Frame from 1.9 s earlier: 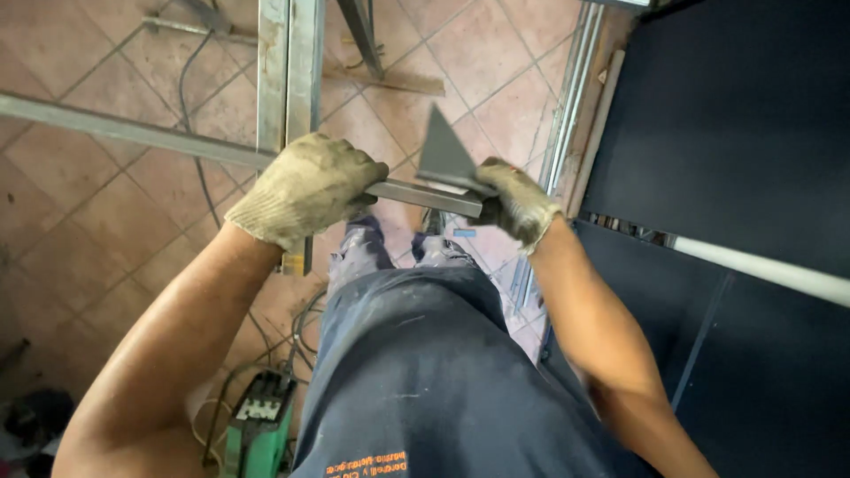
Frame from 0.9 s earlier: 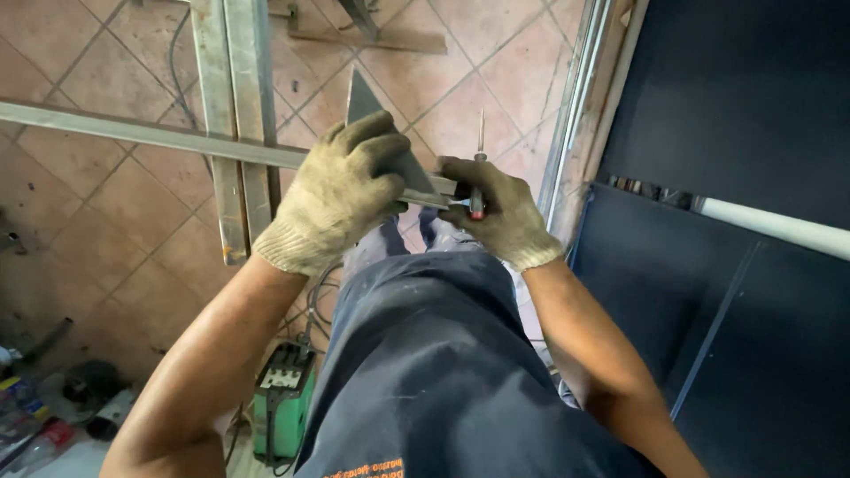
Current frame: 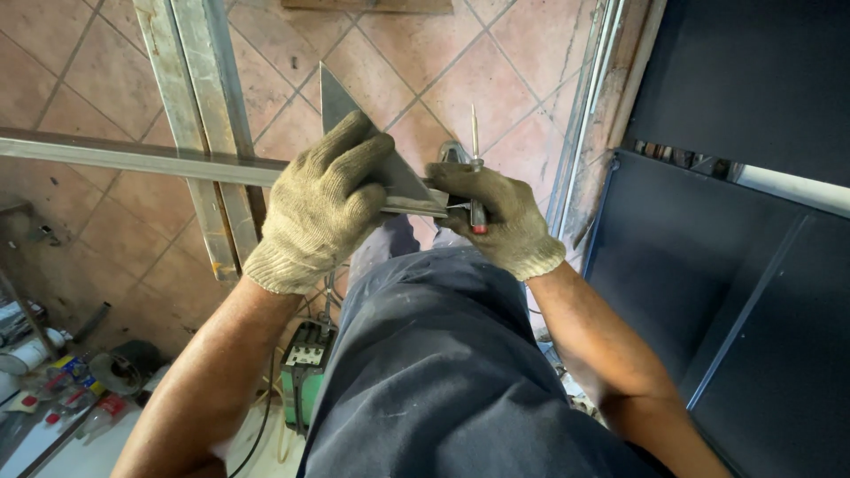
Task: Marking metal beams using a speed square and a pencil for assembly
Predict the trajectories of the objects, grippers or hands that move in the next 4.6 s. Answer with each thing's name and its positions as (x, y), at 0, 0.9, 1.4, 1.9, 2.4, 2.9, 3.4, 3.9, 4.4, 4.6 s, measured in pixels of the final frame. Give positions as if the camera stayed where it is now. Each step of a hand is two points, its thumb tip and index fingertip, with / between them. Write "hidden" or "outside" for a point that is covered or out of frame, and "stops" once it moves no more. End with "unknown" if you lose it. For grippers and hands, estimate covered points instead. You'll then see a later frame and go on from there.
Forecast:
triangular metal speed square: (365, 153) (359, 153) (355, 149) (355, 150) (357, 151) (356, 149) (356, 147) (358, 148) (360, 152) (294, 133)
red-capped marking pencil: (475, 179) (547, 216) (514, 210) (511, 231) (539, 245) (513, 231) (509, 223) (508, 216) (565, 187) (476, 187)
long grooved metal beam: (223, 167) (210, 171) (210, 171) (210, 171) (210, 171) (210, 171) (210, 171) (210, 171) (210, 171) (195, 178)
left hand: (404, 211)/(382, 183) (409, 174)/(405, 174) (404, 170)/(400, 172) (404, 171)/(399, 172) (406, 172)/(403, 174) (404, 169)/(403, 171) (404, 165)/(405, 168) (407, 166)/(404, 165) (384, 172)/(371, 166) (299, 173)/(276, 150)
right hand: (428, 212)/(432, 169) (489, 246)/(483, 203) (469, 238)/(477, 204) (479, 239)/(493, 214) (487, 237)/(502, 214) (487, 229)/(502, 222) (478, 224)/(496, 213) (479, 202)/(494, 182) (516, 184)/(519, 149) (445, 212)/(447, 173)

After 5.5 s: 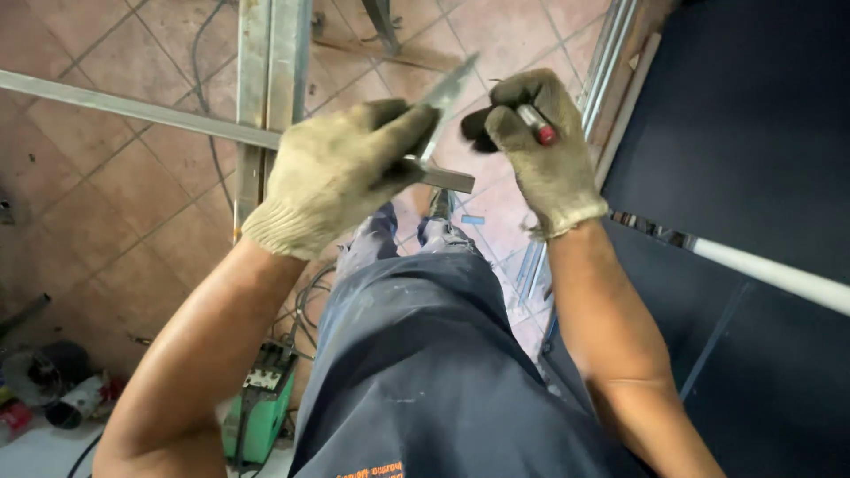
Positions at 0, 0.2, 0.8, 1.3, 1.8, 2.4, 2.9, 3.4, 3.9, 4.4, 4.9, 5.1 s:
triangular metal speed square: (432, 117) (406, 113) (425, 166) (428, 195) (444, 204) (441, 185) (437, 172) (433, 157) (431, 159) (429, 160) (383, 157) (269, 173)
red-capped marking pencil: (530, 117) (464, 172) (490, 203) (476, 248) (474, 248) (504, 262) (485, 243) (496, 224) (486, 279) (479, 244) (545, 226) (463, 182)
long grooved metal beam: (236, 131) (244, 130) (266, 160) (262, 157) (252, 142) stops
left hand: (422, 168)/(435, 112) (395, 172)/(403, 117) (401, 209)/(417, 188) (394, 208)/(434, 169) (404, 211)/(451, 181) (418, 213)/(447, 157) (421, 213)/(446, 158) (416, 208)/(446, 156) (409, 214)/(443, 161) (410, 213)/(444, 162) (383, 218)/(390, 145) (318, 207)/(329, 192)
right hand: (483, 129)/(489, 108) (428, 184)/(460, 154) (459, 205)/(474, 179) (459, 219)/(467, 207) (458, 215)/(464, 202) (501, 250)/(505, 217) (469, 225)/(485, 228) (499, 206)/(498, 220) (468, 246)/(465, 267) (466, 216)/(464, 243) (555, 209)/(544, 210) (490, 169)/(481, 164)

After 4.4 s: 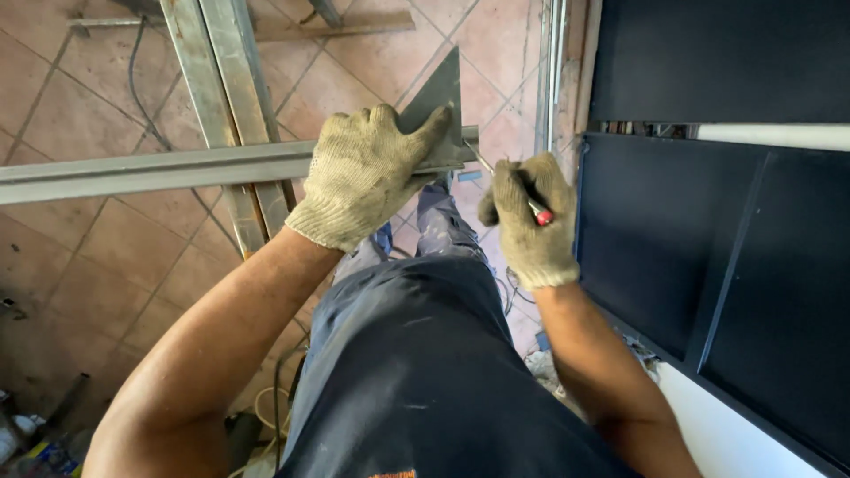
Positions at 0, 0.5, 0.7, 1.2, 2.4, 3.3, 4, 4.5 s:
triangular metal speed square: (433, 117) (386, 127) (272, 182) outside outside outside hidden hidden
red-capped marking pencil: (518, 193) (605, 145) (499, 121) outside outside outside hidden hidden
long grooved metal beam: (239, 165) (239, 165) (239, 165) (239, 165) (239, 165) (239, 165) (97, 162) (171, 167)
left hand: (423, 185)/(445, 116) (398, 198)/(383, 114) (331, 207)/(337, 187) outside outside outside outside outside
right hand: (489, 168)/(495, 197) (603, 123)/(587, 130) (517, 99)/(503, 99) (3, 212)/(7, 189) outside outside (154, 141)/(125, 102) (330, 204)/(325, 172)

